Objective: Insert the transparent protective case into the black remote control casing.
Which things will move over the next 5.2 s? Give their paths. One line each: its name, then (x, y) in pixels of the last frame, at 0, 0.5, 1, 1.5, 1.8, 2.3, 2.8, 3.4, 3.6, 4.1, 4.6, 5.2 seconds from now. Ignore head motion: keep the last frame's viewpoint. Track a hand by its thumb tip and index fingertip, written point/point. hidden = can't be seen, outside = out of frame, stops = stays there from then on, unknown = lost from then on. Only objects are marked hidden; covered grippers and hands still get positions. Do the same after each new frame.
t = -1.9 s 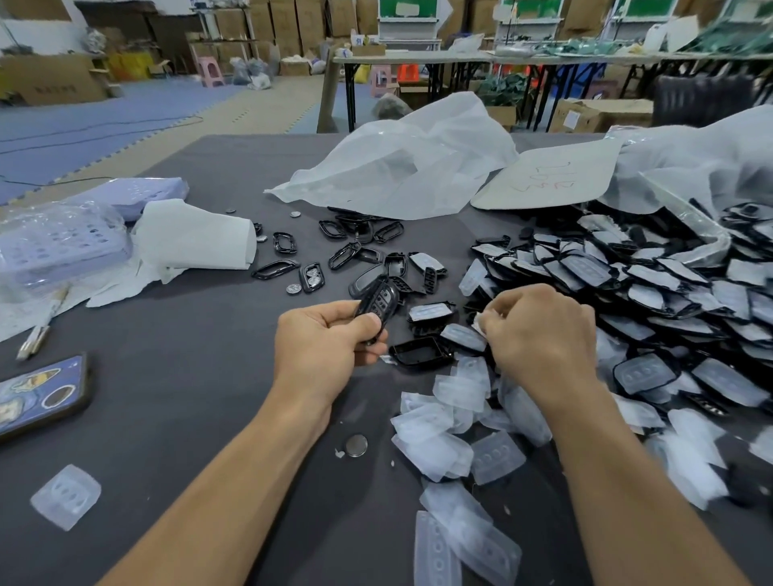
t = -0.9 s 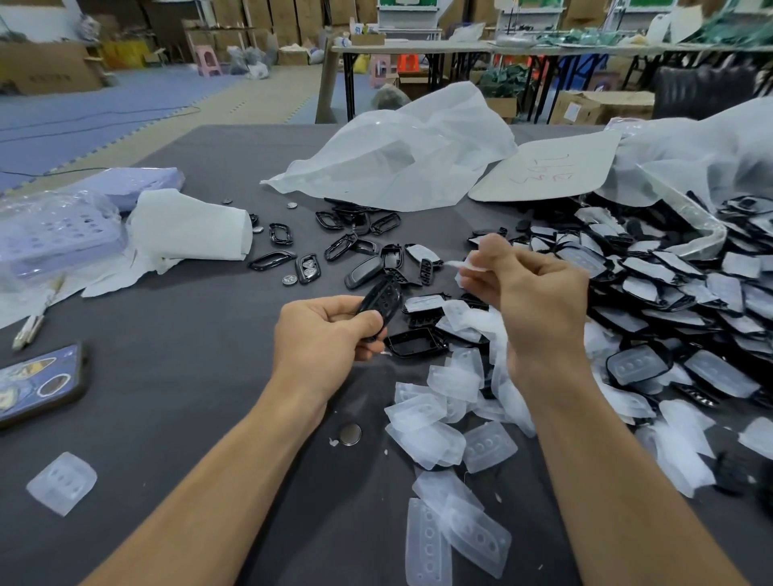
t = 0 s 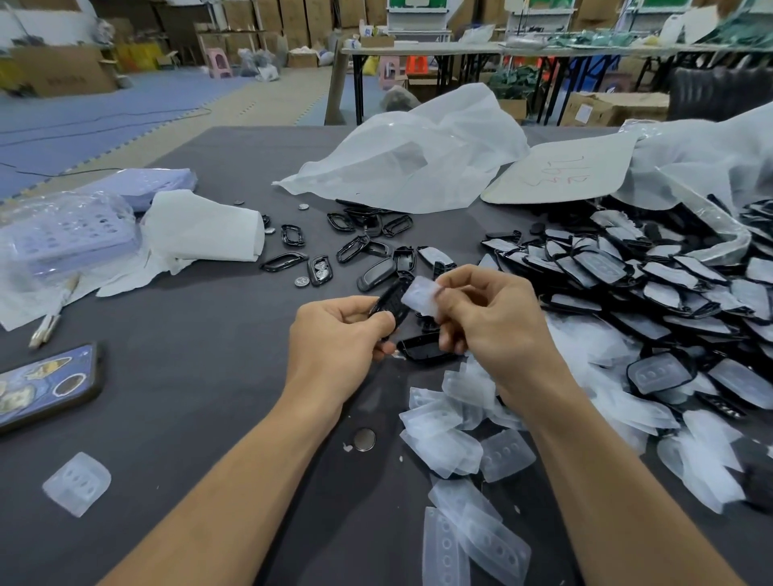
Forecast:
black remote casing: (391, 302) (396, 306) (422, 309) (425, 300) (422, 306) (419, 312) (420, 319) (406, 297) (408, 299) (397, 310) (400, 318) (412, 327)
transparent silicone cover: (422, 296) (409, 323) (418, 313) (418, 302) (419, 305) (418, 310) (420, 318) (406, 295) (408, 299) (397, 310) (400, 318) (410, 327)
left hand: (390, 317)/(388, 303) (394, 314)/(398, 303) (418, 320)/(425, 309) (420, 316)/(424, 302) (417, 323)/(428, 301) (417, 327)/(429, 316) (409, 320)/(415, 311) (402, 308)/(417, 306) (407, 308)/(417, 301) (374, 305)/(374, 297) (396, 298)/(390, 302) (394, 290)/(391, 299)
right hand: (438, 298)/(432, 301) (425, 316)/(409, 304) (425, 299)/(440, 294) (425, 292)/(421, 291) (434, 298)/(422, 296) (425, 297)/(418, 298) (420, 305)/(416, 304) (409, 314)/(405, 299) (414, 315)/(406, 303) (412, 316)/(401, 309) (410, 308)/(398, 301) (423, 340)/(414, 299)

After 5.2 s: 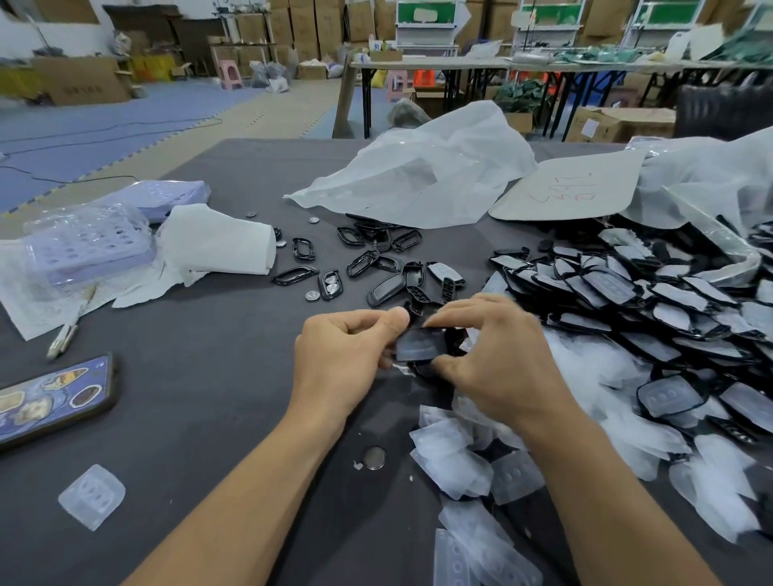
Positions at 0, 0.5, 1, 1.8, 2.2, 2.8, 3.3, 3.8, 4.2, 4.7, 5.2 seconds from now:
black remote casing: (422, 344) (499, 312) hidden hidden hidden hidden hidden hidden hidden hidden hidden
black remote casing: (362, 263) (362, 263) (370, 255) (383, 315) (404, 326) (408, 327) (400, 318) (406, 315) (413, 311) (410, 320) (410, 321)
black button insert: hidden hidden hidden (412, 302) (410, 314) (422, 315) (411, 306) (425, 311) (424, 310) (412, 316) (415, 319)
left hand: (405, 308)/(402, 317) (329, 278)/(335, 260) (344, 262)/(356, 261) (362, 313)/(362, 297) (391, 315)/(399, 303) (381, 305)/(393, 302) (370, 308)/(390, 296) (371, 309)/(395, 290) (384, 311)/(411, 286) (403, 318)/(407, 300) (405, 312)/(417, 301)
right hand: (432, 358)/(424, 317) (484, 315)/(493, 278) (427, 295)/(423, 282) (430, 308)/(416, 313) (425, 323)/(410, 299) (433, 305)/(430, 293) (421, 313)/(426, 305) (440, 305)/(441, 297) (435, 308)/(445, 307) (420, 314)/(432, 314) (417, 320)/(418, 317)

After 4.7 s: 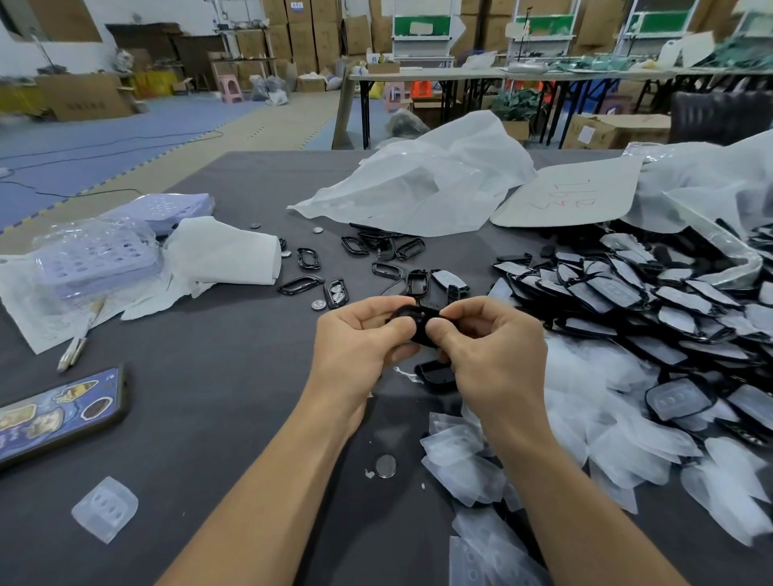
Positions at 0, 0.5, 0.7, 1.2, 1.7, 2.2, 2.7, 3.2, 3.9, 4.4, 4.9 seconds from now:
black remote casing: (418, 326) (418, 328) (422, 333) (400, 352) (395, 352) (405, 354) (406, 355) (408, 362) (427, 363) (418, 364) (419, 361)
black button insert: (419, 323) (422, 325) (427, 333) (404, 353) (399, 352) (409, 354) (410, 355) (410, 363) (429, 363) hidden hidden
transparent silicone cover: hidden hidden hidden (478, 413) (462, 376) (444, 350) (449, 349) (411, 350) (448, 320) (419, 359) (420, 357)
left hand: (410, 325)/(414, 307) (412, 319)/(424, 308) (409, 323)/(422, 313) (385, 342)/(401, 337) (380, 344)/(390, 339) (390, 342)/(401, 341) (391, 346)/(403, 343) (402, 353)/(415, 350) (407, 351)/(424, 347) (408, 349)/(438, 354) (415, 351)/(443, 352)
right hand: (427, 321)/(439, 320) (425, 326)/(425, 323) (452, 310)/(446, 308) (467, 416)/(464, 400) (457, 379)/(462, 364) (439, 337)/(427, 351) (439, 334)/(438, 335) (418, 347)/(404, 340) (450, 316)/(446, 328) (418, 354)/(426, 364) (429, 350)/(435, 367)

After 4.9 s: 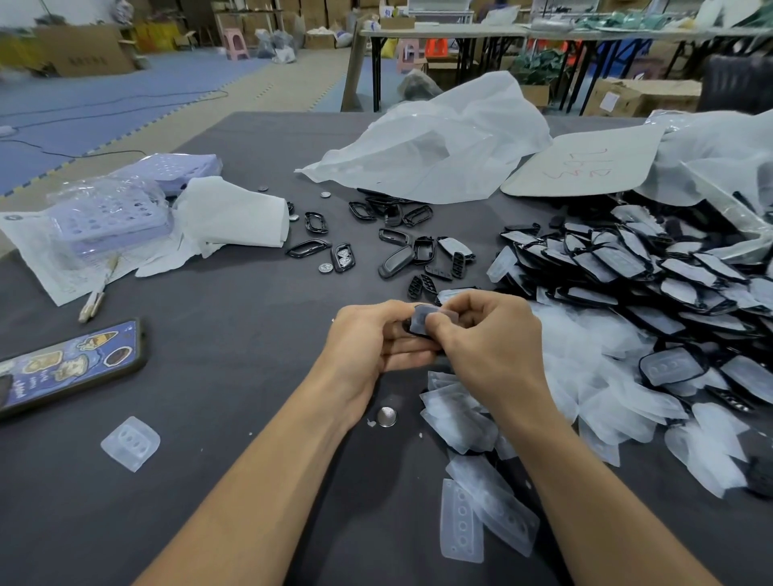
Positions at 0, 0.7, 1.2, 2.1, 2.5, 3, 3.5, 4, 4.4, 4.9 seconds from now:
left hand: (419, 312)/(446, 314) (416, 325)/(444, 307) (413, 324)/(436, 308) (405, 342)/(435, 308) (410, 326)/(424, 309) (413, 315)/(428, 311) (411, 316)/(422, 316) (367, 288)/(365, 267) (349, 263)/(340, 241) (305, 250)/(319, 275)
right hand: (433, 312)/(437, 328) (447, 293)/(458, 301) (448, 299)/(443, 302) (442, 302)/(439, 304) (433, 306)/(429, 307) (445, 316)/(423, 309) (427, 339)/(416, 301) (586, 264)/(628, 206) (446, 265)/(424, 247) (474, 277)/(445, 258)

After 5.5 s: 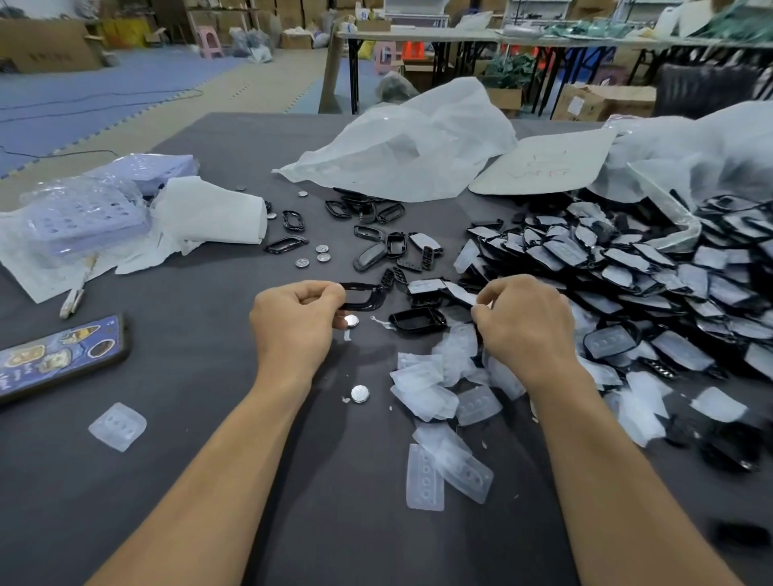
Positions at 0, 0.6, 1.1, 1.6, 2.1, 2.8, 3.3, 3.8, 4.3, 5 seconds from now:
black remote casing: (359, 296) (341, 282) (343, 282) (361, 291) (375, 291) (381, 301) (379, 290) (343, 279) (317, 286) (333, 298)
black button insert: hidden hidden hidden (409, 270) (385, 290) (380, 301) (373, 290) (347, 279) (322, 283) (341, 295)
left hand: (340, 290)/(347, 277) (318, 279)/(326, 279) (326, 277)/(335, 265) (344, 291)/(351, 285) (354, 308)/(375, 285) (361, 322)/(382, 296) (360, 296)/(370, 284) (339, 293)/(338, 278) (312, 294)/(324, 277) (341, 300)/(343, 290)
right hand: (481, 306)/(473, 310) (424, 268)/(409, 261) (431, 272)/(411, 273) (420, 269)/(403, 281) (403, 285)/(394, 284) (395, 290)/(386, 294) (380, 277)/(383, 288) (391, 277)/(388, 282) (416, 337)/(421, 339) (385, 311)/(382, 319)

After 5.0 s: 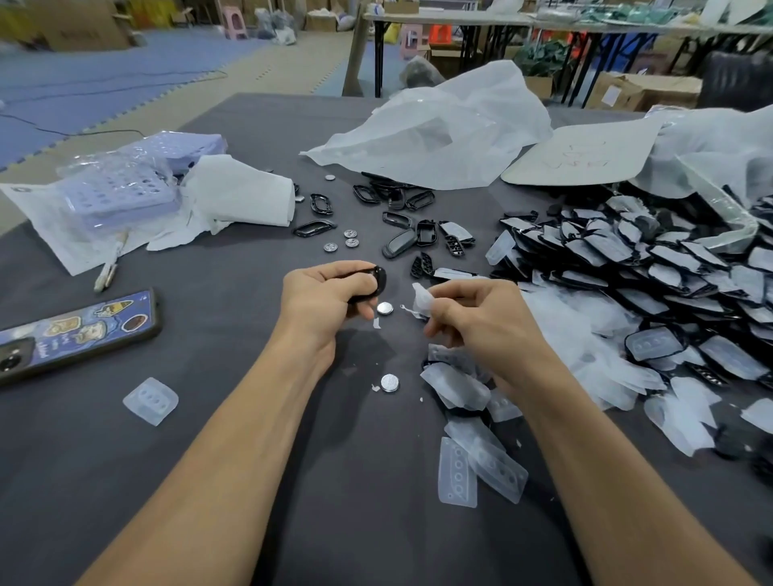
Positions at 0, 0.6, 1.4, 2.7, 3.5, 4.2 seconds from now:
black remote casing: (366, 284) (384, 292) (401, 289) (425, 306) (424, 312) (422, 299)
black button insert: (372, 282) (390, 289) (406, 288) (421, 304) hidden hidden
left hand: (372, 287)/(375, 276) (389, 293)/(394, 280) (411, 289)/(423, 274) (407, 337)/(453, 295) (423, 344)/(454, 310) (405, 327)/(444, 292)
right hand: (419, 299)/(416, 308) (433, 300)/(432, 272) (446, 263)/(426, 280) (430, 296)/(437, 289) (429, 309)/(418, 285) (431, 289)/(430, 275)

